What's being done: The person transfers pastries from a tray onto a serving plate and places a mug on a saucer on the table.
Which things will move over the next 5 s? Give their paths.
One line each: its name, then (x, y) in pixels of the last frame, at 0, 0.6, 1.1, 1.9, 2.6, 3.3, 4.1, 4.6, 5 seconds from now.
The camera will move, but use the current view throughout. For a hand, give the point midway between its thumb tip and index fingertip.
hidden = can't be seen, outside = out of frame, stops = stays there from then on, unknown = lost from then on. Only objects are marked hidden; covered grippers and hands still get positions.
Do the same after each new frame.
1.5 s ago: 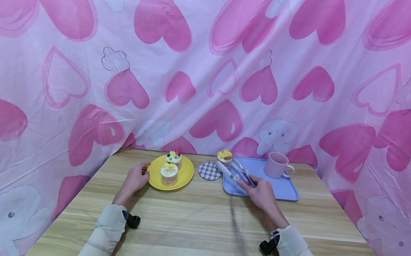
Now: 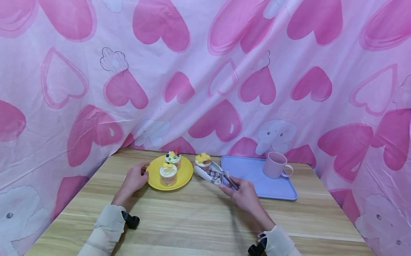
small cake with yellow fruit topping: (203, 161) (194, 163) (190, 163) (185, 164) (181, 167) stops
metal tongs with white tips: (220, 178) (211, 179) (208, 179) (203, 180) (201, 182) (202, 182) (208, 182) (212, 183) (221, 181)
right hand: (223, 182) (215, 182) (211, 181) (204, 185) (203, 189) (204, 189) (211, 188) (214, 188) (223, 185)

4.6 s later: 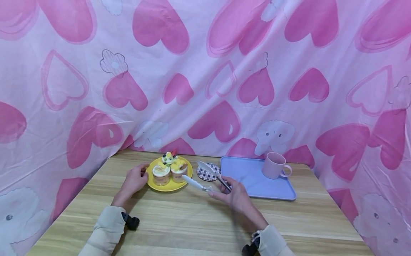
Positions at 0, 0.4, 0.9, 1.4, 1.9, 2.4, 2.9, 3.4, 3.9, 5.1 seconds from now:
metal tongs with white tips: (212, 183) (220, 181) (230, 181) (238, 180) (243, 180) (250, 183) (260, 189) (271, 193) (276, 198) (278, 202)
right hand: (214, 188) (222, 185) (232, 185) (238, 184) (244, 181) (253, 184) (262, 191) (273, 196) (277, 199) (280, 196)

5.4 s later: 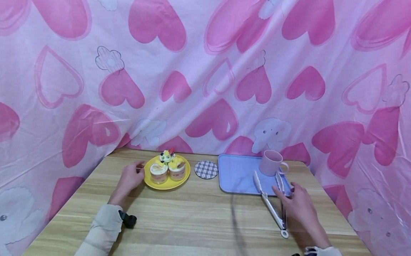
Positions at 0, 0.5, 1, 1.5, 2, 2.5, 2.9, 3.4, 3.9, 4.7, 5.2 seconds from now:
pink mug: (271, 163) (271, 163) (271, 163) (271, 163) (270, 162) (270, 162) (270, 163) (270, 162) (271, 161) (265, 156) (255, 155)
left hand: (142, 166) (154, 153) (181, 159) (203, 165) (204, 173) (206, 175) stops
right hand: (286, 186) (289, 168) (287, 162) (282, 160) (283, 162) (284, 163) (282, 163) (284, 162) (284, 161) (278, 154) (267, 152)

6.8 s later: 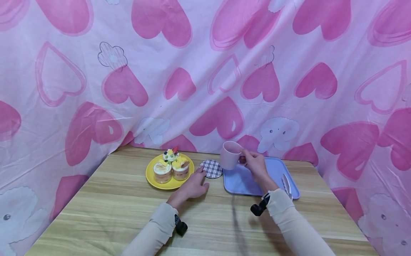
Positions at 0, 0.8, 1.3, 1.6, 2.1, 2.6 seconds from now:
pink mug: (230, 156) (221, 158) (217, 158) (215, 159) stops
right hand: (242, 153) (232, 154) (228, 155) (226, 155) stops

